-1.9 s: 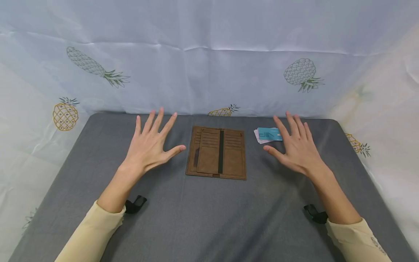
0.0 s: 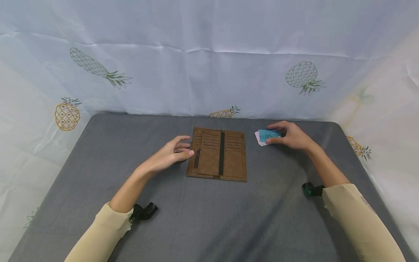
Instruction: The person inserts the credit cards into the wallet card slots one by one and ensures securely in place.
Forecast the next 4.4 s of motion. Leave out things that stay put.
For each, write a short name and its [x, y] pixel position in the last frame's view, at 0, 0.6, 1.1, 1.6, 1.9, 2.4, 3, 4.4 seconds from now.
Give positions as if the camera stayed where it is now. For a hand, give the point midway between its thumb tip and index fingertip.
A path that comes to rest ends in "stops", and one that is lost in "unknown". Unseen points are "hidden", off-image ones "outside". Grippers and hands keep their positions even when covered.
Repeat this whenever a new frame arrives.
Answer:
blue credit card: [270, 135] [270, 134] [271, 133] [273, 134] [274, 133] [265, 129] [253, 127] [241, 132]
right hand: [269, 135] [268, 135] [270, 133] [272, 130] [274, 127] [265, 119] [254, 117] [247, 122]

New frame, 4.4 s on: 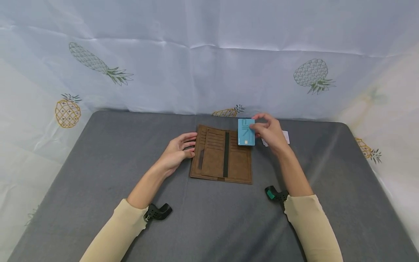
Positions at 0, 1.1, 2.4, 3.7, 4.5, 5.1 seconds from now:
blue credit card: [246, 132] [240, 136] [239, 141] [238, 148] stops
right hand: [253, 122] [247, 128] [245, 134] [244, 146] [245, 149] [246, 144]

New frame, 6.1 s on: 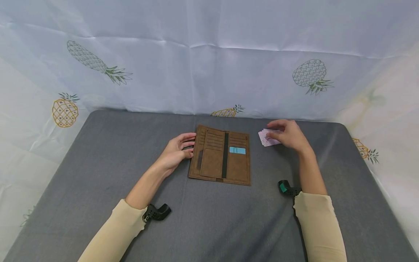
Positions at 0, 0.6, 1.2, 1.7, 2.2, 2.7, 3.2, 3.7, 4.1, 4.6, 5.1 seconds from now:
pale pink credit card: [270, 136] [272, 135] [274, 134] [276, 138] [267, 137] [253, 137] [244, 139] [237, 139] [231, 138] [223, 137] [217, 137]
right hand: [269, 131] [269, 135] [271, 133] [272, 130] [263, 127] [252, 127] [245, 127] [242, 129] [235, 128] [226, 128] [220, 129]

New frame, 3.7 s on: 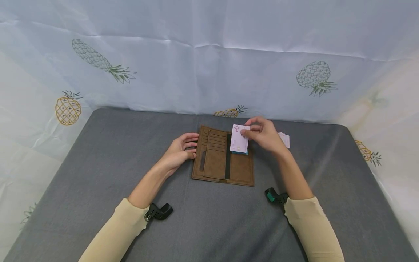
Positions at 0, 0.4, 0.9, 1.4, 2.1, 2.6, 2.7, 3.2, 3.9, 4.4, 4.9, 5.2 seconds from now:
pale pink credit card: [240, 139] [234, 138] [226, 137] [220, 137] [218, 140] [217, 142] [217, 144] [216, 147] stops
right hand: [244, 129] [238, 129] [229, 129] [223, 129] [221, 133] [220, 140] [220, 141] [219, 146] [219, 149] [221, 145] [229, 142] [242, 135]

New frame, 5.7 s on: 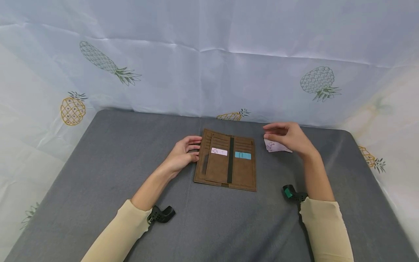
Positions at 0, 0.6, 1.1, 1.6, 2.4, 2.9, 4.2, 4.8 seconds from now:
pale pink credit card: [278, 146] [277, 141] [278, 141] [280, 145] [263, 140] [257, 140] [247, 139] [247, 140]
right hand: [266, 133] [273, 140] [274, 141] [277, 136] [263, 129] [258, 131] [252, 131] [251, 135]

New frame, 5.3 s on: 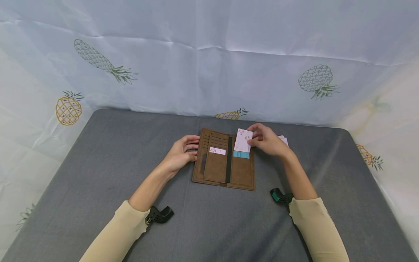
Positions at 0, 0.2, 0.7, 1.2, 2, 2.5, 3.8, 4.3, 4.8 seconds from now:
pale pink credit card: [243, 140] [243, 141] [241, 144] [241, 147] stops
pale pink credit card: [283, 140] [283, 140] [283, 140] [283, 140] [283, 140] [283, 140] [283, 140] [273, 142] [276, 141]
right hand: [249, 136] [249, 137] [246, 144] [246, 148] [246, 150] [246, 150] [269, 139] [269, 142] [272, 142]

